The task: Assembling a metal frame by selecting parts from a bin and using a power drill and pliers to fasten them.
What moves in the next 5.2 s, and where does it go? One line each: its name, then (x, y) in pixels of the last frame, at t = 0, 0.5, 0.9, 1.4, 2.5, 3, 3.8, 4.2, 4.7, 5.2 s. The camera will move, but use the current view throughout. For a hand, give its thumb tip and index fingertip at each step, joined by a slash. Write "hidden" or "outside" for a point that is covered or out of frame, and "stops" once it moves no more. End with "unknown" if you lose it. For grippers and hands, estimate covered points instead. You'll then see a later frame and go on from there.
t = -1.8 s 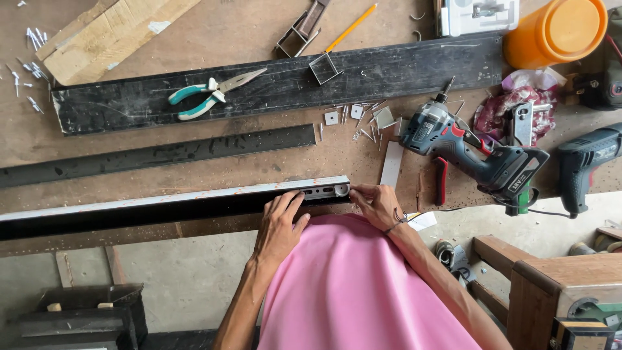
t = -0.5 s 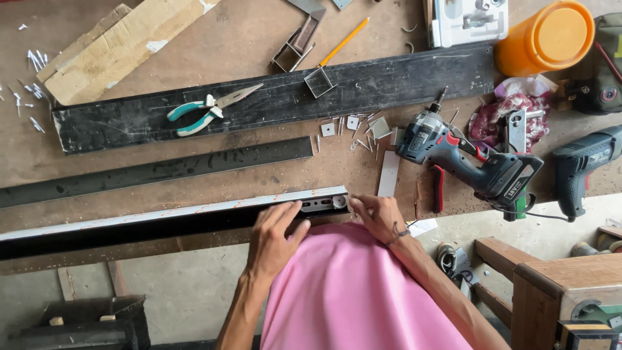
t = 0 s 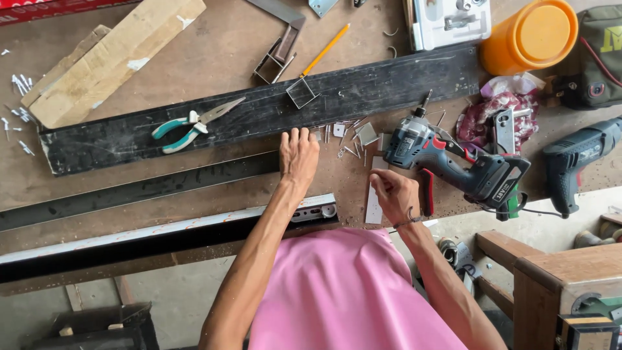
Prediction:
small square metal plate with hole: (316, 135) (322, 165) (325, 187) (326, 186) (351, 158) (283, 229) (318, 219) (338, 215) (365, 176) (367, 181)
red and black tin snips: (428, 191) (428, 191) (428, 191) (435, 186) (461, 193) (470, 187) (430, 210) (418, 212) (391, 225) (393, 233)
left hand: (311, 142)/(311, 141) (319, 168)/(321, 168) (338, 140)/(343, 127) (332, 175)/(335, 172) (355, 164)/(358, 155) (283, 230)/(284, 222) (314, 222)/(317, 208) (336, 218)/(335, 205) (363, 177)/(362, 168) (366, 180)/(365, 171)
right hand: (375, 177)/(371, 173) (361, 149)/(358, 143) (430, 206)/(440, 207) (432, 198)/(440, 198) (490, 211)/(504, 202) (511, 204)/(517, 194) (437, 243)/(441, 239) (417, 250)/(423, 214) (397, 280)/(397, 227) (400, 282)/(394, 222)

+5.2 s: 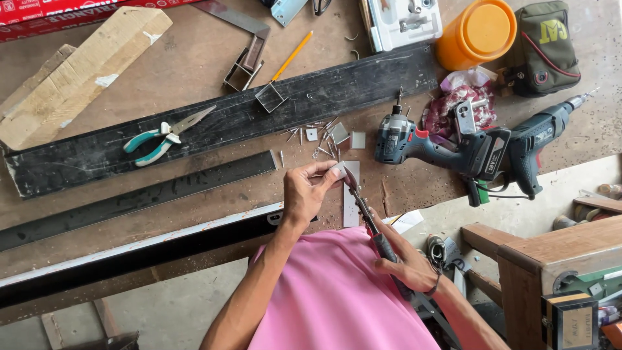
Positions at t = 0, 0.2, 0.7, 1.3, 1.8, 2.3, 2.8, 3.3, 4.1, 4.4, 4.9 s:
small square metal plate with hole: (338, 171) (340, 171) (346, 170) (352, 170) (361, 178) (384, 193) (367, 188) (352, 182) (343, 184) (294, 220) (291, 214)
red and black tin snips: (370, 222) (371, 222) (374, 223) (378, 224) (385, 229) (399, 244) (409, 236) (380, 231) (381, 229) (392, 205) (390, 185)
left hand: (338, 170)/(337, 163) (339, 171)/(338, 163) (345, 171)/(344, 162) (352, 170)/(351, 163) (358, 175)/(355, 166) (387, 191)/(384, 184) (366, 191)/(367, 178) (353, 183)/(350, 172) (347, 183)/(345, 174) (290, 219)/(290, 217) (288, 214)/(282, 217)
right hand: (380, 269)/(371, 212) (379, 269)/(370, 212) (382, 268)/(377, 214) (384, 265)/(381, 214) (386, 265)/(386, 212) (399, 276)/(402, 234) (407, 275)/(410, 230) (387, 276)/(385, 226) (386, 267)/(385, 225) (399, 246)/(410, 194) (380, 214)/(391, 178)

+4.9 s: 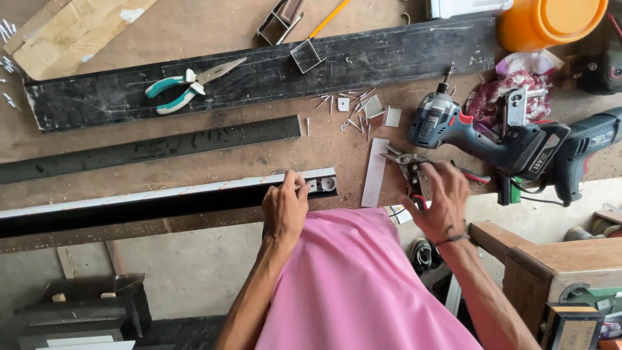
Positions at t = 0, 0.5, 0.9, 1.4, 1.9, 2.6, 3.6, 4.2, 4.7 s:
small square metal plate with hole: (311, 186) (313, 185) (312, 184) (314, 184) (313, 184) (313, 184) (306, 185) (392, 188) (387, 148)
red and black tin snips: (418, 170) (417, 170) (417, 170) (417, 170) (417, 170) (417, 170) (422, 171) (445, 147) (409, 193)
left hand: (307, 186)/(301, 187) (311, 194)/(308, 189) (311, 196)/(310, 189) (312, 202)/(310, 190) (303, 203)/(299, 192) (307, 195)/(305, 186) (313, 191)/(315, 186) (380, 208)/(389, 197) (387, 147)/(384, 130)
right hand: (403, 198)/(423, 162) (332, 180)/(337, 180) (335, 182)/(335, 182) (335, 181)/(337, 187) (336, 182)/(340, 187) (354, 180)/(354, 184) (427, 209)/(450, 164) (397, 189)/(412, 171) (399, 248)/(399, 193)

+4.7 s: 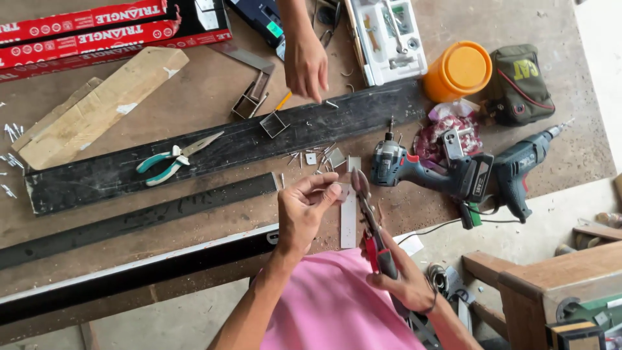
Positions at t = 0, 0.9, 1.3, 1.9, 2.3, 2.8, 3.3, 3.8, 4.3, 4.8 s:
small square metal plate with hole: (342, 192) (389, 195) (407, 208) (408, 221) (407, 232) (410, 246) (409, 252) (341, 230) (290, 237) (297, 233)
red and black tin snips: (373, 228) (404, 261) (411, 275) (422, 286) (419, 292) (422, 301) (422, 303) (416, 235) (392, 205) (392, 205)
left hand: (340, 190)/(338, 177) (391, 195)/(387, 185) (411, 207)/(408, 198) (415, 220)/(413, 212) (415, 231)/(413, 223) (420, 244)/(418, 235) (419, 250)/(417, 241) (345, 229)/(346, 217) (287, 236)/(281, 237) (276, 245)/(271, 246)
right hand: (370, 279)/(365, 229) (402, 301)/(402, 256) (406, 312)/(412, 274) (413, 319)/(411, 283) (411, 328)/(415, 287) (413, 333)/(420, 298) (412, 334)/(418, 300) (415, 274)/(432, 225) (368, 231)/(368, 212) (314, 228)/(315, 225)

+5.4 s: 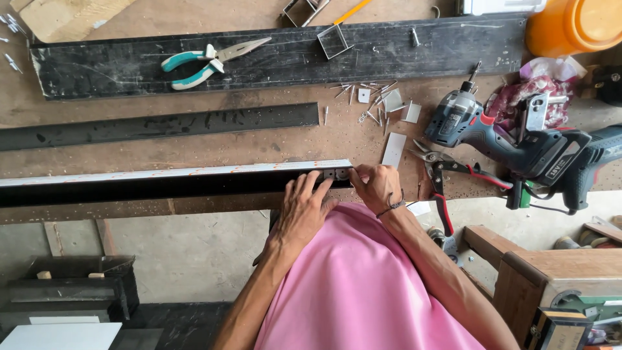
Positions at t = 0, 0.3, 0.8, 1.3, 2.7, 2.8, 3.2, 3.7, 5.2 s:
teal and white long-nose pliers: (214, 58) (214, 58) (214, 58) (214, 58) (214, 58) (214, 58) (214, 58) (214, 58) (393, 126)
silver screw: (415, 37) (415, 37) (415, 37) (415, 37) (372, 166) (373, 167) (357, 162) (256, 146) (314, 128)
left hand: (338, 199)/(331, 182) (336, 201)/(330, 181) (317, 149)/(322, 141) (322, 181)/(328, 180) (372, 159)/(376, 164) (372, 160)/(377, 164) (361, 166)/(363, 156) (259, 153)/(262, 146) (311, 134)/(309, 120)
right hand: (352, 172)/(351, 173) (350, 173)/(351, 177) (376, 153)/(377, 151) (412, 49)/(427, 33) (391, 161)/(385, 165) (390, 163)/(387, 167) (366, 169)/(364, 162) (281, 121)/(278, 97) (376, 163)/(370, 154)

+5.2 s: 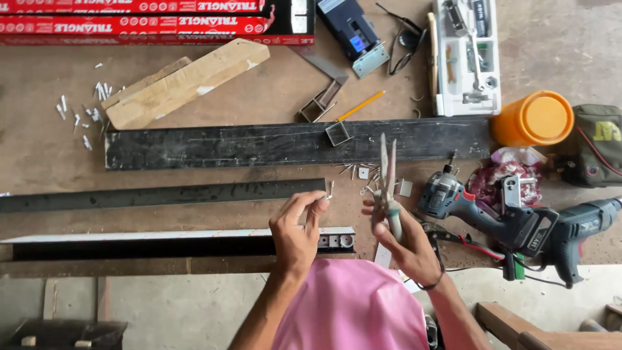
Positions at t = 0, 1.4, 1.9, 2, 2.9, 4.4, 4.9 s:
teal and white long-nose pliers: (388, 199) (361, 231) (364, 237) (365, 238) (363, 229) (373, 225) (382, 230)
silver screw: (326, 198) (333, 191) (334, 200) (337, 198) (337, 182) (350, 175) (364, 199)
left hand: (324, 203)/(323, 192) (334, 203)/(334, 197) (332, 208)/(338, 209) (336, 208)/(340, 209) (338, 192)/(340, 191) (348, 188)/(349, 199) (360, 215)/(362, 206)
right hand: (376, 228)/(372, 221) (352, 245)/(352, 224) (352, 246)/(356, 240) (354, 248)/(357, 244) (352, 250)/(349, 230) (362, 245)/(364, 240) (367, 248)/(374, 240)

